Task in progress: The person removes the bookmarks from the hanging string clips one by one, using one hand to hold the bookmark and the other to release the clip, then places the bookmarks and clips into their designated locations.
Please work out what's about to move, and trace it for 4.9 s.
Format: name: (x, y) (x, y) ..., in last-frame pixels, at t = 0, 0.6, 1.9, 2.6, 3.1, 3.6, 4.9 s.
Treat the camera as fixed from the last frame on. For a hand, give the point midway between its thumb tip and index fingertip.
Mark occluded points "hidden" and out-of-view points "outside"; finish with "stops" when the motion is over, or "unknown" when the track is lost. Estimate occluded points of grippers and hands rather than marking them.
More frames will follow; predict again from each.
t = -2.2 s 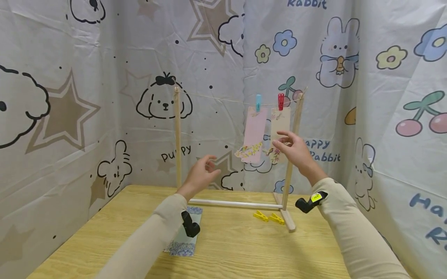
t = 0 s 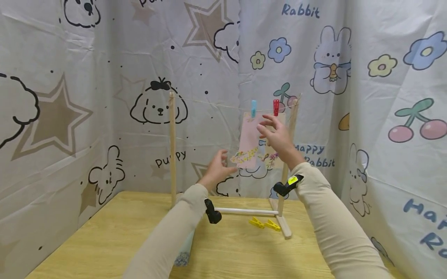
right hand: (259, 120) (259, 112) (256, 102) (255, 101) (251, 102) (253, 104) (258, 105)

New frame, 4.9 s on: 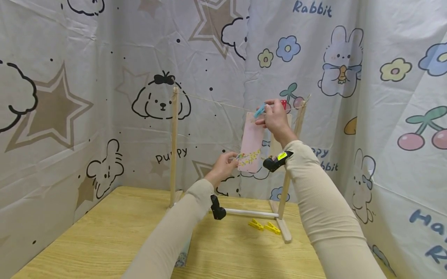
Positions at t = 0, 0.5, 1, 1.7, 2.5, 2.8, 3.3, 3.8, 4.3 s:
light blue clothespin: (260, 112) (261, 110) (262, 109) (264, 105) (267, 105) (267, 106) (265, 109) (264, 115) (261, 118)

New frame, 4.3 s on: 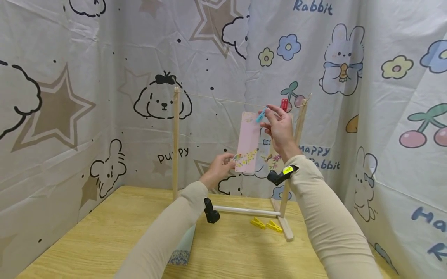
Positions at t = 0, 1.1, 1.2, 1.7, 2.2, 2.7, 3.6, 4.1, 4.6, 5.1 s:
pink floral bookmark: (248, 142) (243, 149) (241, 149) (239, 151) (236, 154) (234, 157) (230, 162) (226, 165) (223, 171) (217, 178)
light blue clothespin: (261, 117) (261, 122) (260, 124) (258, 131) (259, 135) (257, 137) (260, 146) (259, 154) (257, 162) (257, 171)
left hand: (237, 159) (230, 166) (230, 166) (227, 167) (224, 171) (223, 174) (218, 179) (215, 182) (211, 187) (204, 194)
right hand: (265, 108) (262, 115) (262, 116) (260, 122) (261, 126) (259, 128) (260, 137) (259, 145) (258, 152) (258, 161)

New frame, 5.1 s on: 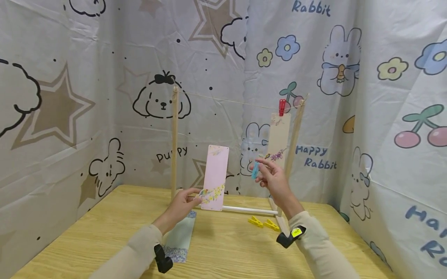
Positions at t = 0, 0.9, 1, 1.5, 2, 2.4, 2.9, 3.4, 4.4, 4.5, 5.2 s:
pink floral bookmark: (215, 177) (211, 191) (210, 191) (205, 196) (197, 201) (192, 205) (191, 214) (189, 227) (186, 235) stops
light blue clothespin: (255, 170) (259, 185) (259, 188) (258, 192) (259, 203) (261, 208) (259, 217) (257, 226) (257, 230) stops
left hand: (203, 193) (199, 206) (198, 207) (192, 213) (184, 217) (178, 221) (177, 225) (176, 234) (177, 240) (177, 241) (174, 243)
right hand: (256, 161) (260, 175) (261, 177) (258, 182) (258, 192) (259, 197) (257, 205) (251, 213) (251, 216) stops

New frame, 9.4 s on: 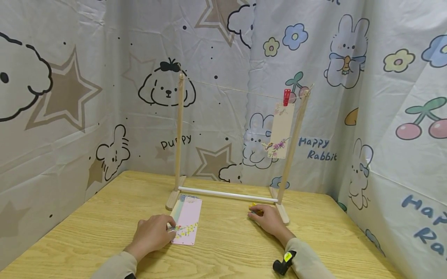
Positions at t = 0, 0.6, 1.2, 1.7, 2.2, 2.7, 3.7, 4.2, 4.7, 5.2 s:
left hand: (176, 228) (176, 229) (176, 229) (179, 223) (179, 223) (180, 222) (180, 223) (180, 222) (186, 209) (188, 202)
right hand: (247, 210) (247, 209) (247, 209) (247, 209) (248, 205) (249, 203) (250, 202) (250, 202) (255, 195) (257, 191)

